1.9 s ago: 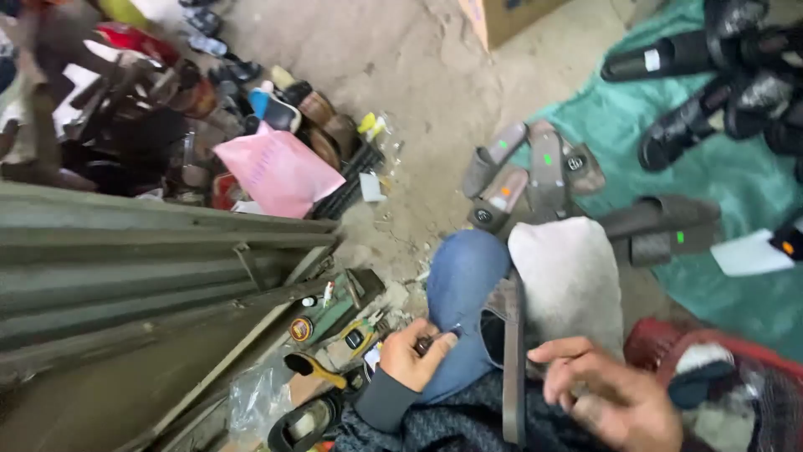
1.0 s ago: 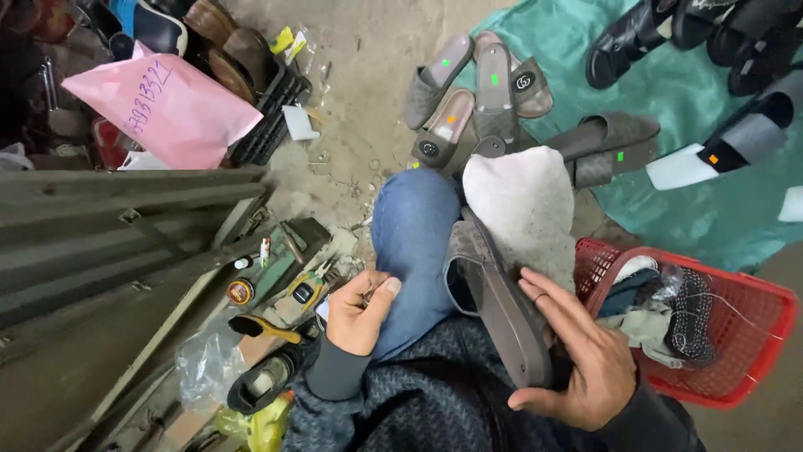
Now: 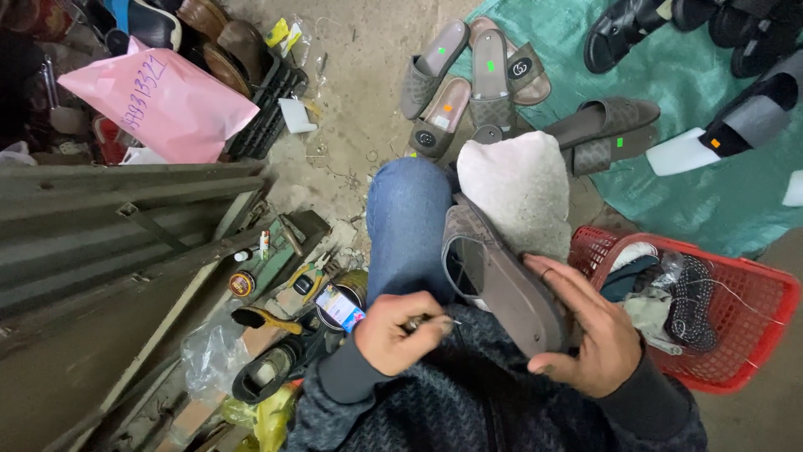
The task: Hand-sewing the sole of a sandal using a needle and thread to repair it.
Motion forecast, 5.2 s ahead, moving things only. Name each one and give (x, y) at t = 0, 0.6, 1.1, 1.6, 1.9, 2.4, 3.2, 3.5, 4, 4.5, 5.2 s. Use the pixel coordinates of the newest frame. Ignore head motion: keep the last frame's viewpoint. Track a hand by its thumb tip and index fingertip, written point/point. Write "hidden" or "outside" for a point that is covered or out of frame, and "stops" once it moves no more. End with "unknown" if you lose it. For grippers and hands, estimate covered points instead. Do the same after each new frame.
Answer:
grey-brown slide sandal: (499, 276) (500, 276) (512, 268) (508, 271) (507, 270) (504, 277) (509, 262) (506, 263) stops
sewing awl: (417, 324) (445, 287) (442, 304) (476, 289) (463, 292) (438, 295) (449, 313) (456, 318) (438, 306) (414, 278) (413, 286)
left hand: (447, 323)/(441, 331) (476, 280)/(469, 261) (473, 298)/(472, 305) (489, 268)/(492, 255) (485, 283)/(490, 277) (461, 286)/(470, 274) (469, 299)/(460, 310) (467, 294)/(462, 279) (465, 293)/(444, 296) (432, 258)/(415, 268) (434, 276)/(431, 287)
right hand: (531, 364)/(531, 263) (529, 365)/(519, 281) (554, 333)/(540, 274) (537, 313)/(517, 285) (529, 314)/(519, 274) (523, 353)/(508, 303) (553, 312)/(564, 335) (551, 312)/(532, 281) (544, 327)/(528, 291) (534, 332)/(526, 286) (534, 345)/(525, 283)

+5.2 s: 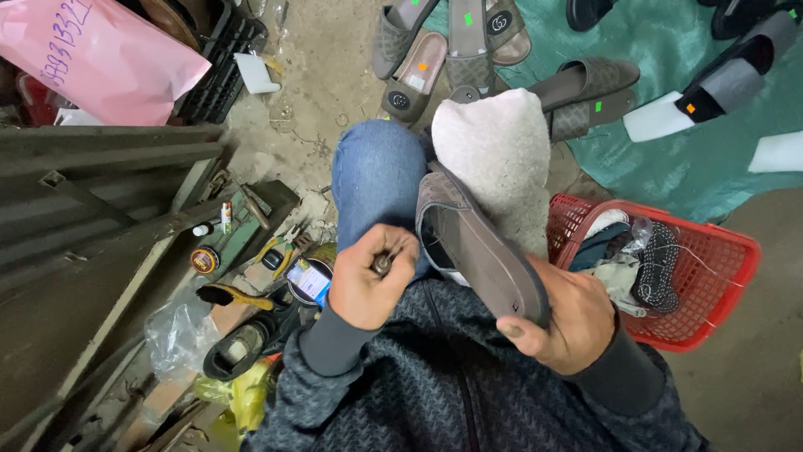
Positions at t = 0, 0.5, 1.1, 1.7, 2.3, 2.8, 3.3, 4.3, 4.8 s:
grey-brown slide sandal: (481, 246) (416, 270) (416, 270) (415, 242) (436, 250) (455, 259) (515, 224) (538, 211) (543, 210)
sewing awl: (383, 264) (347, 286) (332, 268) (392, 244) (435, 266) (431, 265) (434, 242) (480, 221) (482, 218)
thin dark thread: hidden (551, 197) (308, 252) hidden hidden hidden hidden hidden hidden
left hand: (406, 253)/(403, 264) (380, 282)/(391, 283) (350, 255)/(355, 278) (393, 238)/(390, 239) (444, 258)/(449, 244) (446, 255)/(450, 253) (418, 277)/(424, 237) (450, 273)/(471, 230) (454, 272)/(471, 229)
right hand: (509, 323)/(501, 257) (790, 160)/(767, 193) (465, 231)/(467, 202) (473, 218)/(459, 206) unknown

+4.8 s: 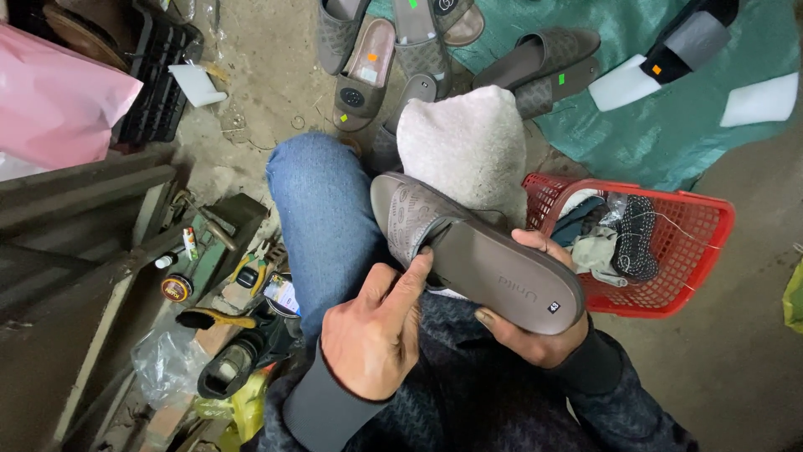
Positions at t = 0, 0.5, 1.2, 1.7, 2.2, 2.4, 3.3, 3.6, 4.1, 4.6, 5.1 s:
grey-brown slide sandal: (477, 254) (478, 252) (407, 275) (413, 266) (353, 278) (342, 285) (376, 282) (375, 278) (369, 276) (382, 280) (382, 280)
sewing awl: (433, 241) (436, 240) (377, 248) (394, 233) (324, 242) (322, 238) (361, 239) (352, 237) (309, 262) (297, 284) (283, 295)
thin dark thread: hidden hidden (514, 199) (514, 199) (514, 199) (490, 206) (410, 230) (412, 218) (390, 226) (346, 254) (310, 270)
left hand: (410, 301)/(423, 254) (412, 296)/(427, 251) (344, 268)/(371, 247) (373, 255)/(394, 233) (335, 252)/(322, 239) (331, 249)/(307, 204) (361, 250)/(369, 210) (361, 253)/(369, 203) (343, 275)/(290, 247) (330, 297)/(288, 273) (310, 281)/(311, 289)
right hand: (486, 315)/(523, 238) (496, 320)/(526, 220) (437, 291)/(436, 252) (434, 271)/(441, 242) (383, 333)/(405, 279) (515, 209)/(537, 198) (413, 239)/(399, 215) (428, 231)/(412, 195) (403, 235)/(389, 210) (448, 284)/(426, 291) (367, 430)/(381, 300)

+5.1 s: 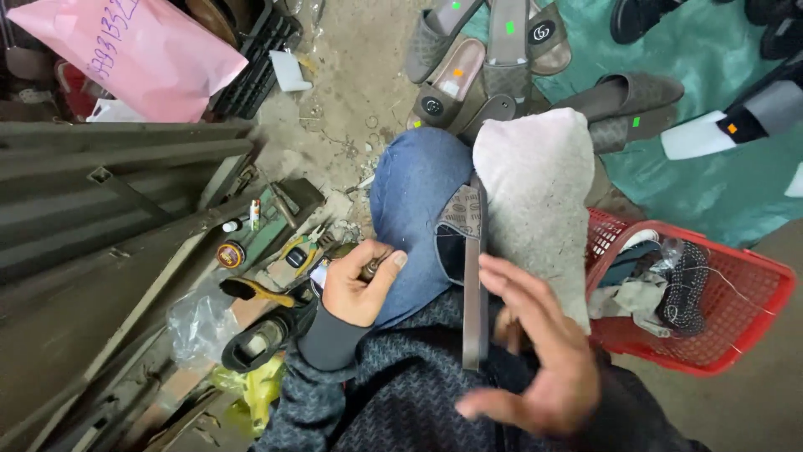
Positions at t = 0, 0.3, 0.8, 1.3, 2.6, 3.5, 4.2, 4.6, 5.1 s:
grey-brown slide sandal: (469, 266) (487, 266) (505, 261) (510, 259) (520, 254) (538, 259) (543, 251) (535, 247) (535, 247)
sewing awl: (371, 269) (394, 255) (449, 282) (470, 284) (489, 238) (485, 311) (510, 314) (517, 301) (437, 287)
thin dark thread: (420, 246) (437, 233) (487, 252) (481, 239) hidden (565, 226) hidden hidden hidden
left hand: (399, 260)/(395, 269) (428, 246)/(425, 220) (467, 274)/(473, 271) (475, 264)/(475, 248) (483, 211)/(481, 222) (519, 306)/(524, 298) (536, 298)/(533, 298) (549, 290)/(549, 284) (470, 282)/(467, 260)
right hand: (473, 398)/(491, 283) (491, 359)/(521, 249) (530, 348)/(556, 238) (557, 344)/(554, 246) (558, 313)/(547, 250) (724, 227)/(711, 269) (601, 320)/(586, 247) (592, 308)/(583, 285) (619, 289)/(575, 290)

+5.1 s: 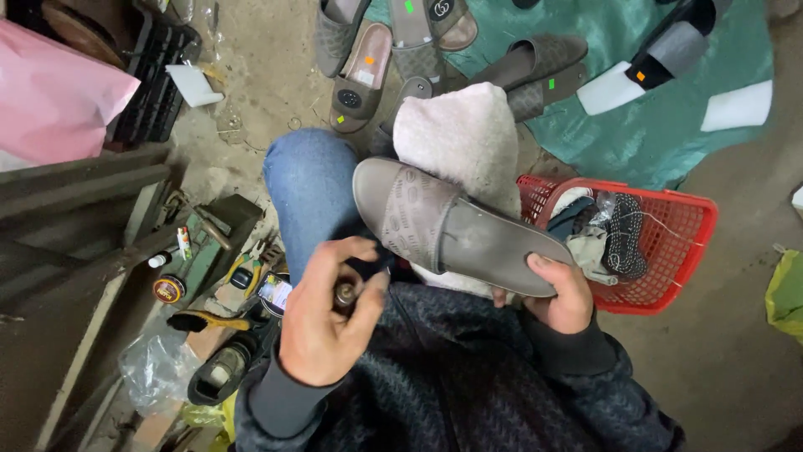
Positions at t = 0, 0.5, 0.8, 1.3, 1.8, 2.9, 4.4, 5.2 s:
grey-brown slide sandal: (459, 229) (448, 234) (451, 236) (450, 249) (428, 257) (365, 267) (375, 270) (385, 266)
sewing awl: (345, 294) (447, 239) (447, 236) (418, 238) (415, 234) (333, 234) (351, 238) (362, 244)
left hand: (379, 282)/(373, 261) (415, 293)/(436, 251) (419, 289)/(439, 244) (380, 280)/(406, 241) (375, 252)/(407, 231) (335, 244)/(304, 186) (353, 248)/(360, 208) (372, 259)/(372, 212)
right hand: (533, 259)/(496, 267) (504, 285)/(500, 270) (495, 288)/(518, 272) (480, 313)/(481, 244) (446, 294)/(457, 245) (459, 216)/(461, 193) (421, 244)/(419, 245) (444, 239)/(426, 229)

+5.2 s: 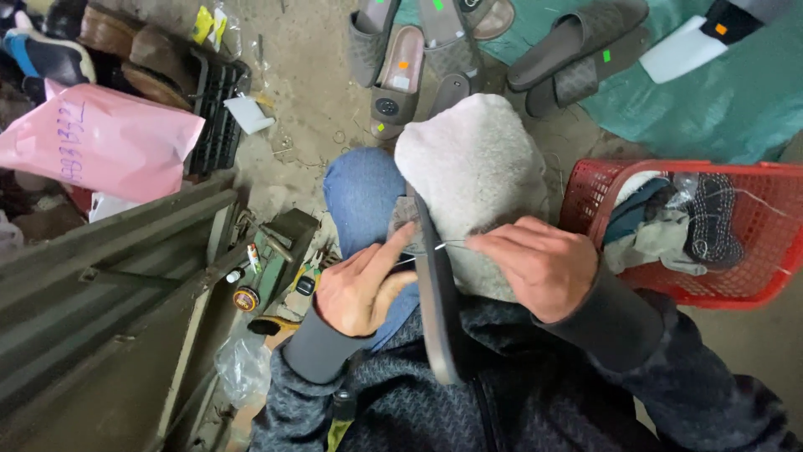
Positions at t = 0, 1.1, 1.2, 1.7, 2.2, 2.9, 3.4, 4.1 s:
grey-brown slide sandal: (429, 279) (432, 282) (432, 282) (457, 267) (472, 266) (472, 267) (478, 260) (491, 248)
sewing awl: (404, 260) (349, 302) (340, 306) (398, 339) (443, 286) (427, 322) (429, 323) (453, 306)
thin dark thread: (459, 244) (389, 272) (378, 273) (428, 284) hidden hidden hidden hidden
left hand: (414, 275)/(411, 227) (374, 292)/(354, 308) (366, 295)/(356, 315) (426, 324)/(432, 326) (439, 267)/(435, 254) (455, 303)/(461, 300) (455, 303)/(465, 296) (458, 292)/(472, 277)
right hand: (488, 247)/(468, 239) (526, 309)/(507, 309) (533, 337)/(514, 352) (491, 375)/(490, 264) (523, 356)/(564, 350) (603, 235)/(621, 258) (796, 294)/(760, 314) (557, 341)/(563, 308)

